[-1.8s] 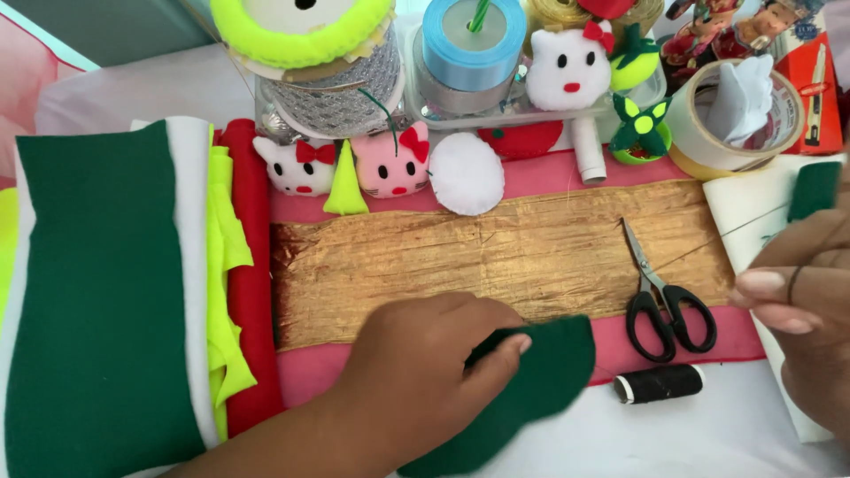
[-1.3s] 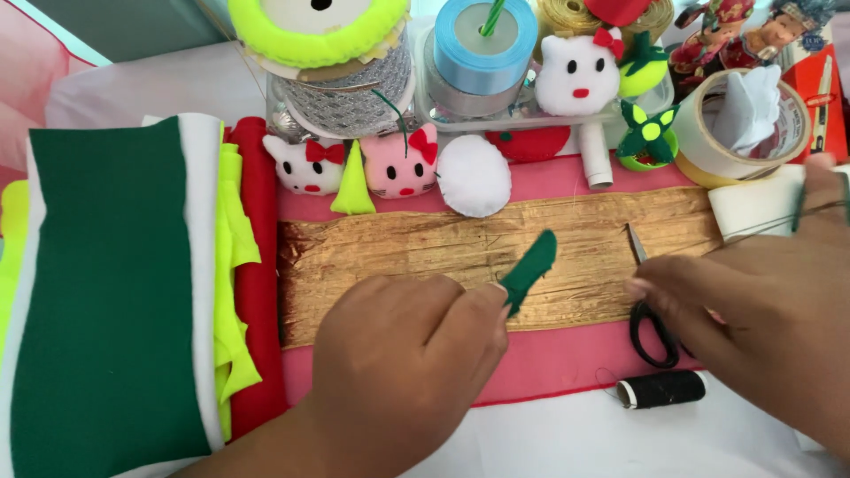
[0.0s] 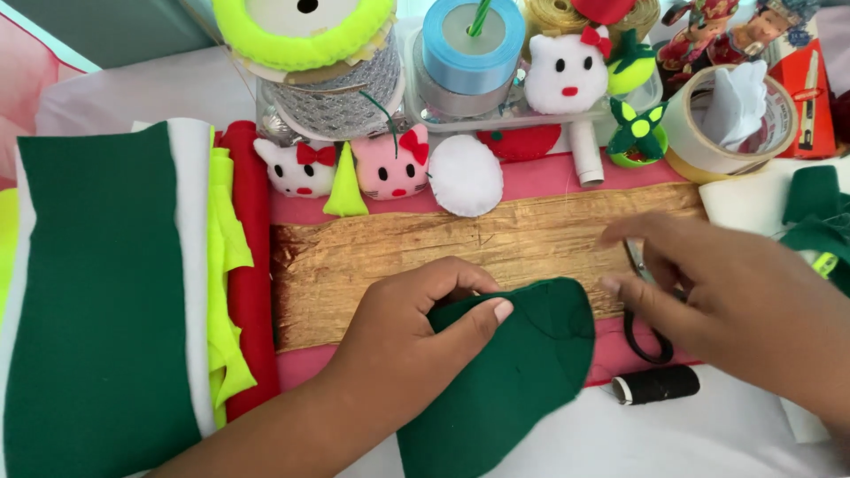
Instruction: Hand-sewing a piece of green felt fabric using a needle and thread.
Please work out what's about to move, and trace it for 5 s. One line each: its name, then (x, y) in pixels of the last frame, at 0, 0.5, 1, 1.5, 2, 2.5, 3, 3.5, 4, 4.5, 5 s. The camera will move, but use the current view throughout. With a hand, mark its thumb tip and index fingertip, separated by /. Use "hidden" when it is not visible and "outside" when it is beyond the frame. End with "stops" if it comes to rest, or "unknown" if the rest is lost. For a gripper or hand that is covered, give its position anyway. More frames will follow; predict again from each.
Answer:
dark green felt piece with rounded end: (505, 378) (538, 386) (577, 364) (544, 389) (567, 337) (566, 329) (493, 379) (487, 382) (493, 382) (512, 373) (535, 387)
sewing needle with black thread: hidden hidden (639, 244) (597, 249) (560, 366) hidden hidden hidden hidden hidden (553, 333)
left hand: (501, 305)/(496, 304) (538, 361)/(543, 345) (543, 365)/(548, 364) (533, 347)/(536, 328) (545, 358)/(540, 350) (541, 353)/(539, 341) (501, 308)/(507, 313) (487, 303)/(488, 319) (479, 311)/(470, 333) (506, 311)/(515, 312) (527, 335)/(527, 345)
right hand: (614, 283)/(611, 246) (593, 384)/(566, 319) (619, 370)/(598, 347) (603, 357)/(615, 328) (575, 374)/(573, 354) (562, 400)/(570, 378) (633, 219)/(605, 171) (618, 239)/(612, 238) (611, 261)/(625, 261) (614, 301)/(608, 280) (582, 352)/(569, 331)

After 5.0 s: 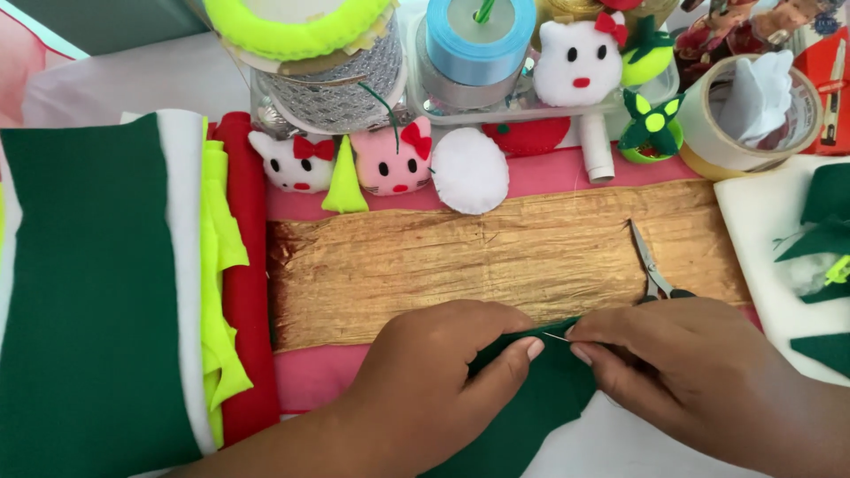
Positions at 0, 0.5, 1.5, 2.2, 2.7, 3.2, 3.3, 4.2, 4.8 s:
dark green felt piece with rounded end: (538, 398) (537, 403) (537, 398) (540, 393) (541, 394) (543, 396) (544, 396) (554, 381) (553, 381)

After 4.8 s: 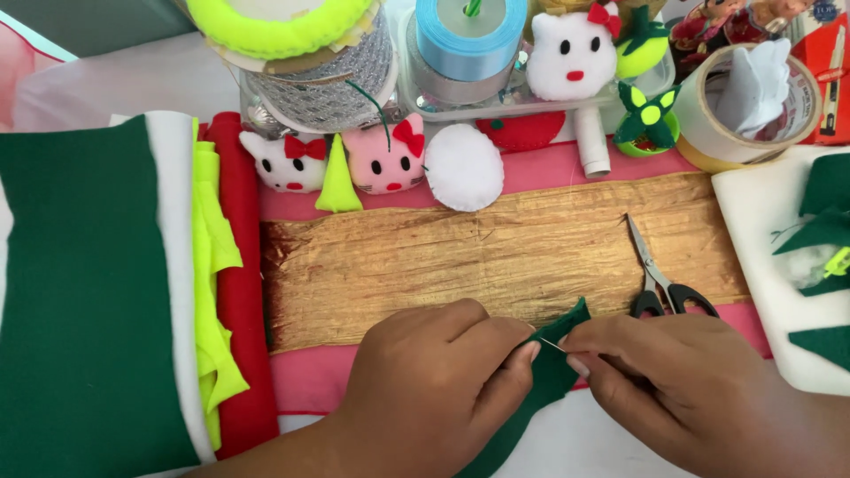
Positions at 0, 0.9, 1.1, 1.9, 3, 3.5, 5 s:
dark green felt piece with rounded end: (545, 381) (547, 386) (548, 386) (546, 385) (573, 431) (577, 441) (567, 456)
sewing needle with black thread: (551, 344) (552, 344) (554, 345) (553, 358) (555, 351) (575, 373) hidden
left hand: (527, 345)/(525, 342) (529, 350)/(527, 347) (531, 352)/(525, 345) (532, 353)/(528, 343) (552, 388)/(560, 370) (560, 404)/(564, 400) (556, 419)/(561, 412)
right hand: (584, 369)/(568, 348) (584, 367)/(568, 345) (584, 369)/(567, 345) (591, 425)/(576, 387) (587, 331)/(610, 362) (578, 363)/(572, 362) (596, 321)/(615, 344)

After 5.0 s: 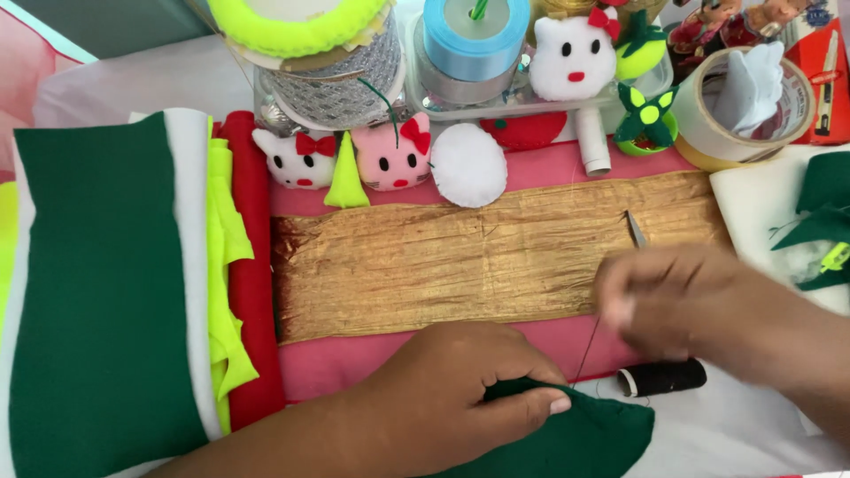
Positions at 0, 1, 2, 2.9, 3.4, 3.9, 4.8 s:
dark green felt piece with rounded end: (571, 438) (568, 436) (570, 434) (558, 411) (558, 419) (563, 427) (561, 418)
sewing needle with black thread: hidden hidden (572, 348) hidden hidden (597, 332) (574, 359)
left hand: (561, 403)/(565, 397) (559, 395)/(567, 389) (559, 389)/(567, 384) (545, 355)/(555, 349) (551, 370)/(552, 359) (559, 378)/(570, 363) (556, 375)/(566, 364)
right hand: (598, 313)/(617, 335) (594, 324)/(612, 353) (572, 320)/(585, 338) (632, 294)/(601, 320) (641, 333)/(564, 300) (626, 332)/(591, 323) (620, 328)/(568, 351)

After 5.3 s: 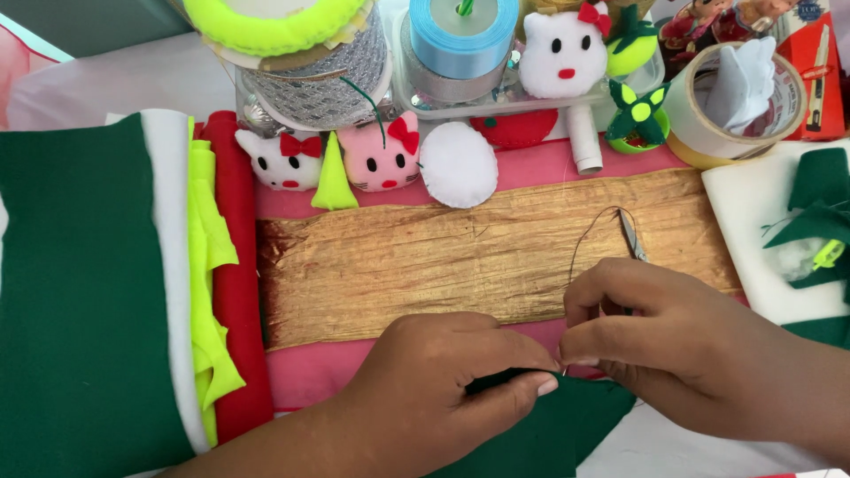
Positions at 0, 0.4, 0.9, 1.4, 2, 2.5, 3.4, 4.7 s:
dark green felt piece with rounded end: (551, 428) (550, 427) (546, 428) (546, 426) (568, 464) (563, 468) (561, 462) (552, 441)
sewing needle with black thread: (566, 369) (562, 371) (558, 367) (549, 362) (539, 356) (540, 355) (543, 354) (575, 373)
left hand: (547, 381)/(560, 366) (546, 380)/(560, 366) (542, 377)/(557, 364) (541, 369)/(552, 367) (550, 442)/(559, 431) (543, 444)/(541, 446) (544, 432)/(548, 437) (545, 389)/(553, 383)
right hand: (617, 335)/(559, 362) (608, 337)/(562, 362) (606, 339)/(563, 359) (606, 337)/(552, 355) (600, 289)/(562, 285) (531, 358)/(536, 343) (593, 383)/(588, 368) (620, 343)/(579, 351)

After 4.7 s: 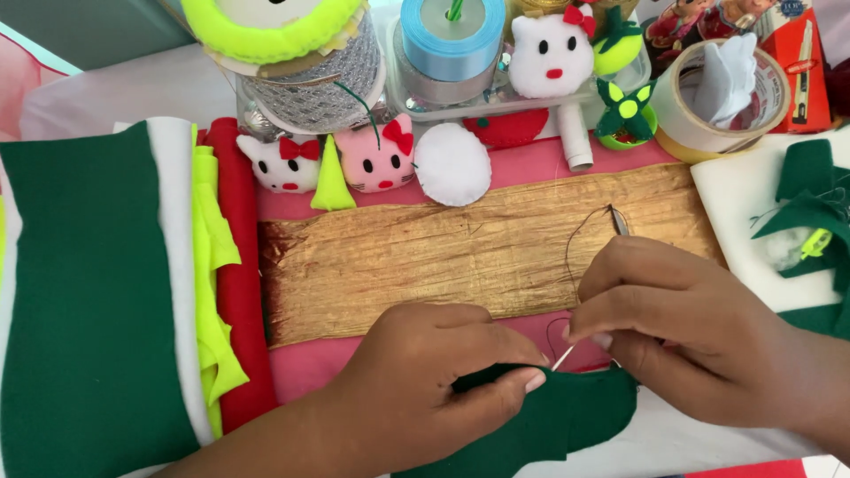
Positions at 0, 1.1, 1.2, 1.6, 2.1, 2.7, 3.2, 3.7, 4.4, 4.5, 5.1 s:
dark green felt piece with rounded end: (542, 422) (543, 422) (542, 422) (542, 422) (542, 425) (538, 426) (540, 426) (520, 414) (522, 420) (521, 420) (517, 404)
sewing needle with black thread: (563, 357) (565, 357) (565, 357) (565, 359) (563, 362) (561, 359) (555, 368) (535, 374) (564, 374) (568, 374) (589, 375)
left hand: (534, 373)/(542, 367) (539, 376)/(545, 369) (536, 376)/(543, 369) (534, 377)/(546, 366) (535, 374)/(548, 367) (536, 373)/(550, 365) (537, 373)/(554, 364) (527, 349)/(540, 336) (524, 361)/(534, 360) (522, 363)/(531, 359) (513, 342)/(514, 339)
right hand: (606, 328)/(568, 338) (606, 326)/(569, 336) (605, 324)/(570, 338) (605, 324)/(570, 338) (604, 331)/(565, 341) (598, 324)/(564, 341) (598, 327)/(555, 346) (582, 358)/(534, 335) (804, 336)/(700, 322) (781, 241)/(737, 224) (593, 395)/(594, 382)

